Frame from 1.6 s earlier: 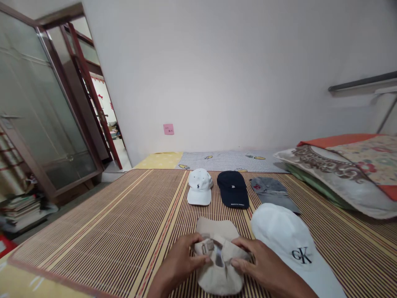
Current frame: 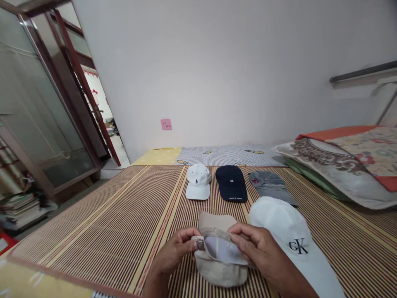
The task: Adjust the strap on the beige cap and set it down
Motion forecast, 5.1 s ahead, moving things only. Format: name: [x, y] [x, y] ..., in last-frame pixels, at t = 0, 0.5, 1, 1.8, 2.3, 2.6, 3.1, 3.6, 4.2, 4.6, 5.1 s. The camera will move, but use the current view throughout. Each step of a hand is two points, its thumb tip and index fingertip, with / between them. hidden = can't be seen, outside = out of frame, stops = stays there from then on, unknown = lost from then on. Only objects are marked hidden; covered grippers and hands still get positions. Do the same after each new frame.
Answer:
left hand: [202, 242]/[202, 246] [203, 243]/[203, 246] [203, 243]/[203, 246] [204, 242]/[204, 246] [207, 243]/[206, 250] [212, 246]/[209, 249] [211, 247]/[209, 249] [215, 251]/[209, 250] [213, 248]/[208, 252] [210, 244]/[209, 251] [211, 243]/[209, 248]
right hand: [228, 233]/[229, 245] [219, 242]/[224, 256] [220, 241]/[225, 257] [223, 243]/[229, 255] [219, 245]/[223, 254] [221, 241]/[225, 251] [221, 245]/[224, 252] [221, 247]/[225, 253] [221, 248]/[225, 253] [219, 245]/[222, 252] [218, 244]/[223, 252]

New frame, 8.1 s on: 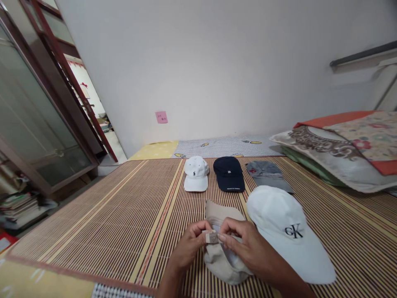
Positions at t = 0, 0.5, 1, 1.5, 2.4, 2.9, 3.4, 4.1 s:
left hand: [214, 233]/[210, 241] [212, 234]/[208, 243] [215, 238]/[209, 247] [213, 236]/[208, 245] [217, 237]/[209, 244] [216, 236]/[210, 244] [218, 238]/[210, 246] [220, 240]/[212, 247]
right hand: [218, 234]/[223, 244] [223, 241]/[229, 250] [220, 245]/[227, 254] [227, 239]/[231, 248] [224, 239]/[228, 246] [222, 243]/[227, 250] [220, 237]/[227, 250] [218, 243]/[225, 248]

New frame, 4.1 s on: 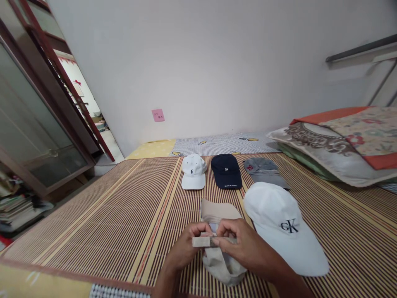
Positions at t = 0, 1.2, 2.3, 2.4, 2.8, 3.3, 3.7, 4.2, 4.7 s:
beige baseball cap: [223, 245] [222, 245] [223, 247] [223, 247] [223, 247] [223, 247] [218, 239] [216, 241] [215, 242]
left hand: [217, 238]/[209, 245] [210, 238]/[204, 243] [213, 236]/[205, 248] [211, 233]/[203, 249] [202, 240]/[211, 239] [210, 245]/[205, 246] [203, 234]/[200, 239] [199, 229]/[194, 238] [198, 234]/[194, 240]
right hand: [215, 240]/[221, 245] [219, 243]/[227, 252] [214, 246]/[221, 251] [215, 247]/[222, 252] [216, 245]/[224, 250] [218, 236]/[226, 249] [231, 245]/[230, 243] [235, 240]/[237, 242] [229, 229]/[230, 234]

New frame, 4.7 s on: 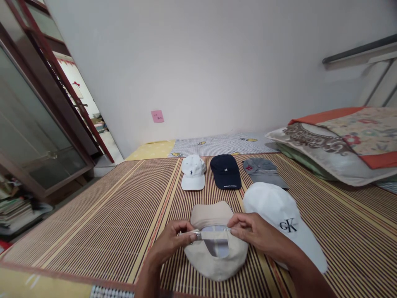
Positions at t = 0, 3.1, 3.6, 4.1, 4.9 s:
beige baseball cap: [215, 243] [217, 251] [224, 253] [218, 246] [214, 240]
right hand: [229, 229]/[230, 234] [244, 212]/[219, 214] [262, 207]/[226, 199] [239, 204]/[225, 200] [233, 207]/[229, 205]

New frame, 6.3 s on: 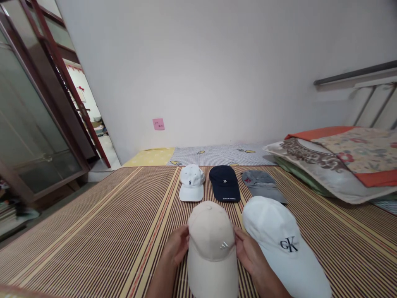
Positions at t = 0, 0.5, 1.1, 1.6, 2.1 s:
beige baseball cap: [212, 247] [212, 245] [212, 238] stops
left hand: [192, 224]/[194, 225] [194, 234]/[194, 223] unknown

